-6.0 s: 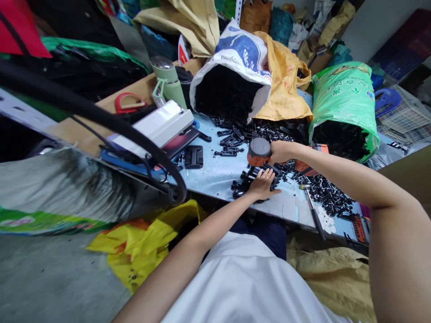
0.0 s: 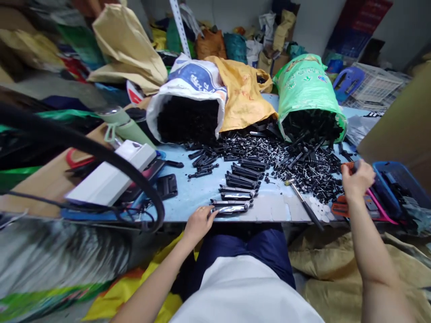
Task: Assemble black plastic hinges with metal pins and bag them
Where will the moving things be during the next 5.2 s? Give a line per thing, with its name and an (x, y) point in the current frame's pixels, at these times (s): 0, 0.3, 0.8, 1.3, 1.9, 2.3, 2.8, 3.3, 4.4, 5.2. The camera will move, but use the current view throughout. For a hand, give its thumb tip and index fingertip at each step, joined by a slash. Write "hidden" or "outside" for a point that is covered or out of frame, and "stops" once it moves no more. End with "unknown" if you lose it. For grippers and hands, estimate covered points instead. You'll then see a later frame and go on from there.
small hammer: (303, 202) (303, 202) (303, 202) (303, 202) (301, 197) (309, 191) (302, 188) (307, 196) stops
stack of black hinges: (240, 187) (240, 187) (240, 187) (240, 187) (240, 187) (240, 187) (240, 187) (235, 188) (232, 191) (192, 227)
small bunch of black hinges: hidden (251, 163) (247, 162) (275, 200) (280, 199) (281, 199) (256, 184) hidden hidden hidden
left hand: (216, 210)/(215, 208) (215, 201)/(216, 199) (216, 200)/(215, 193) (268, 215)/(269, 209) (291, 232)/(283, 204) (284, 207)/(285, 204) (256, 189)/(256, 188) (244, 200)/(244, 193) (226, 205)/(228, 207) (195, 223)/(196, 218)
right hand: (339, 165)/(346, 160) (259, 165)/(255, 160) (256, 167)/(250, 162) (287, 205)/(283, 198) (302, 210)/(299, 213) (312, 201)/(312, 204) (298, 188)/(299, 187) (240, 168)/(245, 167) (230, 174)/(235, 174) (191, 219)/(191, 199)

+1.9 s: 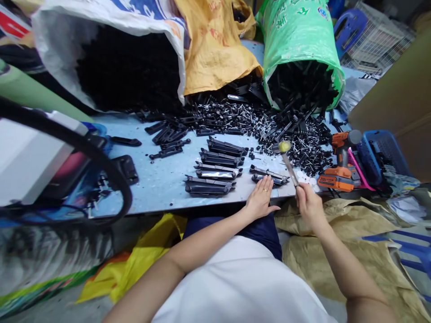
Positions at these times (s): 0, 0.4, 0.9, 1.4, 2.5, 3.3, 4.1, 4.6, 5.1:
small hammer: (293, 175) (301, 166) (294, 163) (299, 172) stops
stack of black hinges: (217, 167) (217, 167) (217, 167) (217, 168) (216, 169) (177, 208) (143, 261) hidden hidden
small bunch of black hinges: (269, 176) (270, 176) (241, 162) hidden hidden hidden hidden hidden hidden
yellow plastic bag: (138, 256) (138, 256) (138, 256) (138, 256) (138, 256) (138, 256) (138, 256) (122, 268) (87, 293)
left hand: (280, 208)/(272, 181) (273, 184)/(274, 181) (241, 168)/(242, 167) (227, 181)/(227, 173) (206, 187)/(209, 189) (165, 213)/(168, 205) unknown
right hand: (292, 188)/(289, 191) (303, 177)/(302, 179) (288, 163)/(290, 162) (221, 143)/(228, 141) (207, 150)/(216, 150) (158, 210)/(158, 184) (147, 252)/(157, 238) (162, 239)/(167, 227) (175, 214)/(182, 210)

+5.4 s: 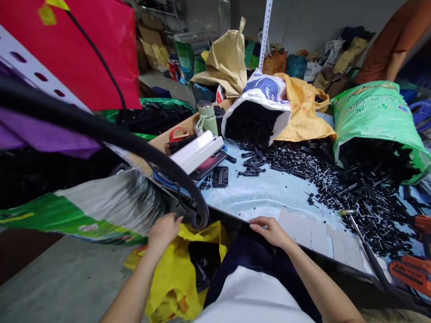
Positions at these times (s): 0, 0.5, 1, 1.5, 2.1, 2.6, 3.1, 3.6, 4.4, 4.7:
yellow plastic bag: (176, 269) (194, 257) stops
short black plastic hinge link: hidden hidden (286, 214) (285, 216) (283, 215) (292, 211) (293, 211) (292, 209) (281, 205) (269, 212)
black plastic hinge body: hidden hidden hidden hidden (293, 220) (299, 222) (302, 217) (293, 215) (284, 212) (279, 215)
left hand: (182, 216)/(181, 218) (241, 159)/(241, 157) (283, 218)/(287, 216) (280, 219)/(286, 212) (281, 219)/(284, 212) (293, 212)/(295, 204) (291, 216)/(297, 208) (289, 211)/(292, 201) (281, 207)/(281, 201) (270, 208)/(265, 201)
right hand: (249, 225)/(246, 226) (291, 213)/(285, 213) (309, 152)/(306, 151) (309, 153)/(309, 153) (298, 223)/(296, 213) (301, 212)/(293, 199) (299, 222)/(295, 203) (293, 219)/(293, 200) (282, 215)/(282, 198) (322, 187)/(318, 185)

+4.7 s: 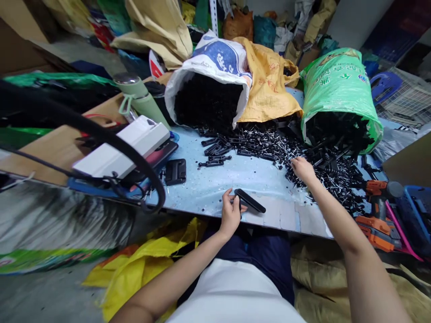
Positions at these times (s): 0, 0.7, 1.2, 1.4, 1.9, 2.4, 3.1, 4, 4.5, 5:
short black plastic hinge link: (235, 201) hidden hidden hidden (255, 214) stops
black plastic hinge body: (250, 201) (255, 208) (249, 204) (250, 204) (252, 206) (243, 207) (265, 206) stops
long black plastic hinge arm: hidden hidden (287, 205) (288, 208) (284, 216) (284, 209) (298, 218) stops
left hand: (236, 196)/(233, 189) (251, 208)/(254, 195) (257, 206)/(264, 199) (270, 206)/(271, 197) (275, 197)/(271, 183) (263, 215)/(261, 204) (282, 178)/(282, 179) (252, 197)/(250, 203) (250, 196)/(249, 202) (251, 201)/(258, 198)
right hand: (290, 166)/(288, 164) (303, 159)/(301, 157) (284, 209)/(290, 207) (281, 212)/(285, 209) (277, 220)/(281, 216) (270, 214)/(274, 211) (295, 187)/(292, 186) (284, 200)/(283, 199) (282, 205)/(280, 208) (281, 209)/(276, 207)

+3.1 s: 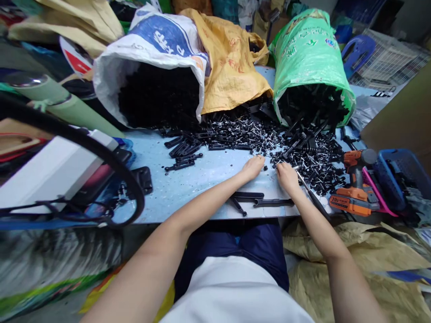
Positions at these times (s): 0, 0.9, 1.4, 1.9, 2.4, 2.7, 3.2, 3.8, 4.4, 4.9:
small hammer: (311, 194) (311, 194) (311, 194) (311, 194) (311, 194) (311, 194) (311, 194) (311, 194) (311, 194) (295, 183)
short black plastic hinge link: (238, 207) (238, 207) (238, 207) (238, 206) (235, 211) (236, 203) (232, 200) (236, 202) hidden hidden
long black plastic hinge arm: (273, 203) (273, 203) (273, 203) (273, 203) (273, 203) (273, 203) (273, 203) (273, 203) (265, 198) (264, 202)
left hand: (261, 165)/(262, 166) (229, 190)/(228, 197) (227, 190)/(228, 196) (229, 194)/(237, 191) (236, 205)/(233, 208) (242, 203)/(238, 208) (238, 203)/(234, 208) (236, 204)/(232, 209) (251, 200)/(248, 191) (267, 227)/(257, 196)
right hand: (276, 171)/(274, 170) (262, 187)/(262, 186) (261, 193)/(260, 196) (261, 196)/(257, 195) (230, 203)/(223, 194) (232, 197)/(222, 192) (232, 188)/(224, 185) (249, 201)/(245, 186) (272, 196)/(281, 195) (295, 187)/(294, 183)

